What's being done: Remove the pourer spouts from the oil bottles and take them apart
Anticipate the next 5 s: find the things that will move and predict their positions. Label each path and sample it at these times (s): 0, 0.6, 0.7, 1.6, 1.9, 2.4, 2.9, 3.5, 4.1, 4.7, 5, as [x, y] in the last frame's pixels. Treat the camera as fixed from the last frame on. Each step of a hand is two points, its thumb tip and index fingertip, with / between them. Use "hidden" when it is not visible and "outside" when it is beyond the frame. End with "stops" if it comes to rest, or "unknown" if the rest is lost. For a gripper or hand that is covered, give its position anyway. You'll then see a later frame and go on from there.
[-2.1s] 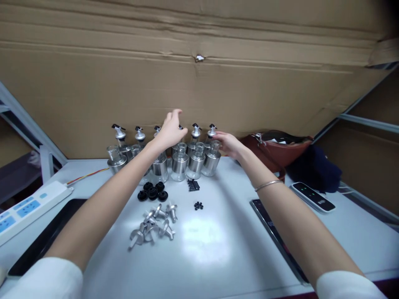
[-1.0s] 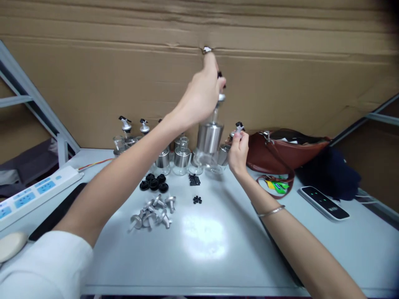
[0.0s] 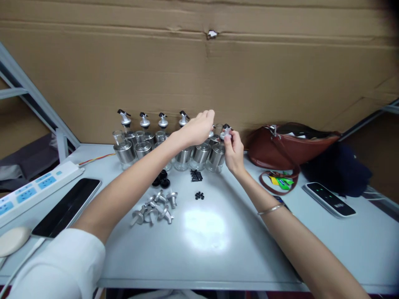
glass oil bottle with steel sleeve: [217, 155] [218, 155] [218, 155] hidden hidden [214, 154] [215, 166] [210, 199] [212, 217] [210, 223] [212, 221]
silver pourer spout body: [226, 135] [225, 134] [225, 134] hidden hidden [222, 133] [227, 145] [227, 177] [240, 177] [239, 170] [241, 179]
black pourer lever: [227, 127] [227, 127] [227, 127] hidden hidden [223, 126] [229, 137] [232, 168] [246, 165] [235, 160] [251, 172]
small black spout cap: hidden hidden hidden hidden hidden hidden hidden hidden [236, 192] [236, 165] [257, 180]
left hand: [210, 128]/[214, 125] [207, 130]/[209, 127] [207, 131]/[209, 128] [182, 146]/[189, 125] [177, 142]/[186, 136] [197, 191]/[202, 185] [194, 284]/[212, 279] [202, 276]/[208, 263] [196, 269]/[219, 250] [193, 266]/[216, 249] [194, 268]/[215, 248]
right hand: [227, 136]/[225, 133] [198, 181]/[195, 175] [197, 182]/[195, 176] unknown

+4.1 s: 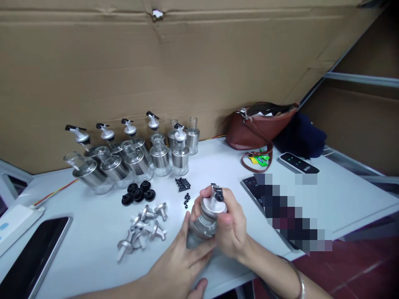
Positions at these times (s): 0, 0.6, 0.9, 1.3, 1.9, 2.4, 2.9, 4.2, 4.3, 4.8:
glass oil bottle with steel sleeve: [202, 228] [204, 226] [205, 224] [203, 213] [203, 180] [198, 159] [197, 150] [191, 151] stops
silver pourer spout body: [214, 204] [215, 185] [220, 187] [229, 211] [217, 174] [209, 153] [209, 144] [167, 183] [159, 205] [156, 218]
black pourer lever: [218, 192] [208, 173] [228, 178] [239, 210] [222, 168] [211, 147] [212, 139] [166, 179] [155, 198] [150, 207]
small black spout cap: [219, 198] [215, 165] [238, 175] [247, 213] hidden hidden hidden [186, 183] [182, 208] [186, 213]
left hand: [200, 279]/[218, 251] [197, 279]/[215, 251] [198, 280]/[214, 250] [205, 282]/[215, 248] [205, 285]/[214, 248] [207, 286]/[214, 247] [207, 284]/[214, 247] [197, 265]/[199, 232] [195, 261]/[195, 229] [172, 229]/[189, 238]
right hand: [224, 214]/[201, 195] [227, 172]/[203, 187] [227, 192]/[216, 179] [213, 225]/[227, 197] [204, 189]/[221, 167] [198, 166]/[212, 147] [199, 159]/[211, 140] [180, 189]/[178, 186] [173, 214]/[171, 210] [176, 233]/[168, 231]

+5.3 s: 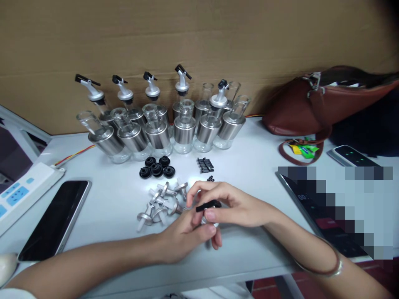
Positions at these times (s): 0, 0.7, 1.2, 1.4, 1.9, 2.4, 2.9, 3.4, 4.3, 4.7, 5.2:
silver pourer spout body: [209, 217] [202, 216] [199, 209] [199, 208] [195, 210] [208, 220] [208, 218] [208, 218] [207, 216] [208, 213] [207, 209]
black pourer lever: [208, 205] [198, 209] [196, 201] [195, 200] [193, 201] [209, 166] [209, 160] [208, 164] stops
small black spout cap: [218, 204] [215, 207] [213, 208] [213, 208] [219, 213] [225, 218] [225, 215] [224, 214] [223, 212] [217, 202] [214, 196]
left hand: [220, 225]/[219, 241] [216, 224]/[210, 219] [208, 214]/[198, 218] [207, 212]/[198, 219] [203, 216]/[195, 214] [216, 226]/[212, 223] [217, 224]/[212, 222] [217, 222]/[212, 222] [217, 219]/[211, 221] [204, 202]/[209, 217] [204, 201]/[209, 212]
right hand: [203, 216]/[194, 226] [201, 211]/[194, 227] [195, 198]/[202, 215] [194, 196]/[203, 213] [195, 197]/[201, 214] [211, 169]/[205, 169] [214, 167]/[205, 163] [213, 170]/[205, 164] [212, 170]/[206, 166] [213, 174]/[217, 184] [209, 192]/[215, 202]

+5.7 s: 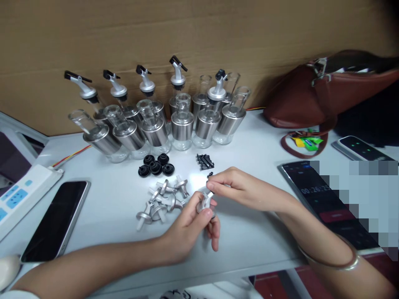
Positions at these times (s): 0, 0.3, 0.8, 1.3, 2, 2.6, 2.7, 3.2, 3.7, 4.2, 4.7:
silver pourer spout body: [206, 203] [209, 213] [210, 215] stops
small black spout cap: [211, 190] [220, 181] [215, 172] [216, 178] [215, 178] [214, 177] [214, 177] hidden hidden hidden hidden
bunch of small black caps: [209, 176] [209, 176] [209, 176] [209, 176] [211, 178] [211, 178] [211, 177] [211, 179] [214, 180] [216, 179] [217, 178]
left hand: [213, 206]/[212, 210] [217, 213]/[214, 217] [219, 217]/[216, 221] stops
right hand: [203, 186]/[218, 205] [211, 176]/[230, 193] [216, 173]/[215, 175] [220, 180]/[216, 181] [207, 186]/[204, 176] [212, 183]/[205, 178] [211, 183]/[204, 177] [208, 186]/[200, 181] [208, 182]/[203, 187] [210, 181]/[205, 186] [213, 182]/[207, 185]

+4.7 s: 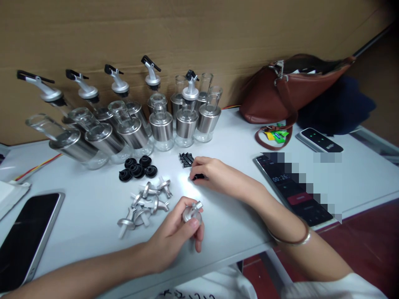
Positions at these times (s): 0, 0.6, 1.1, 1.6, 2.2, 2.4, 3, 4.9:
silver pourer spout body: [192, 213] [188, 203] [184, 196] [187, 197] [183, 216] [181, 223] [170, 209] [192, 171]
black ribbed rubber stopper: hidden [186, 220] [170, 197] [178, 197] [179, 216] [177, 223] [164, 210] hidden
left hand: [200, 214]/[199, 215] [186, 198]/[189, 214] [174, 174]/[177, 192] [183, 214]/[176, 202] [178, 231]/[181, 209] [169, 222]/[167, 214] [156, 204]/[148, 209] unknown
right hand: [195, 180]/[190, 183] [187, 178]/[189, 184] [186, 203]/[191, 203] [187, 192]/[205, 209] [184, 209]/[202, 229] [183, 221]/[200, 235] [172, 210]/[191, 228] [197, 175]/[180, 165]

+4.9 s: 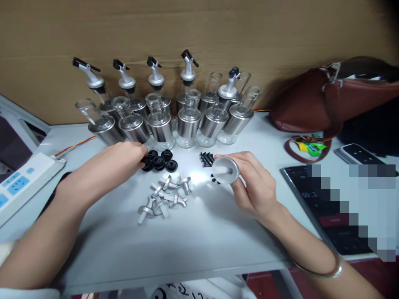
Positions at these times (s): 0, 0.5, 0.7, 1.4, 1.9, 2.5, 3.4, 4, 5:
silver pourer spout body: [225, 170] [207, 173] [200, 175] [194, 197] hidden hidden hidden hidden hidden
bunch of silver spout bodies: [164, 198] [164, 198] [164, 198] [174, 196] [175, 209] [174, 208] [170, 201] [159, 204] [156, 209]
right hand: [230, 175]/[213, 162] [214, 176]/[207, 166] [206, 183]/[211, 188] [204, 211]/[188, 173] [189, 221]/[181, 184] [191, 214]/[178, 191] [188, 229]/[177, 185] [152, 290]/[177, 202] [156, 228]/[158, 195]

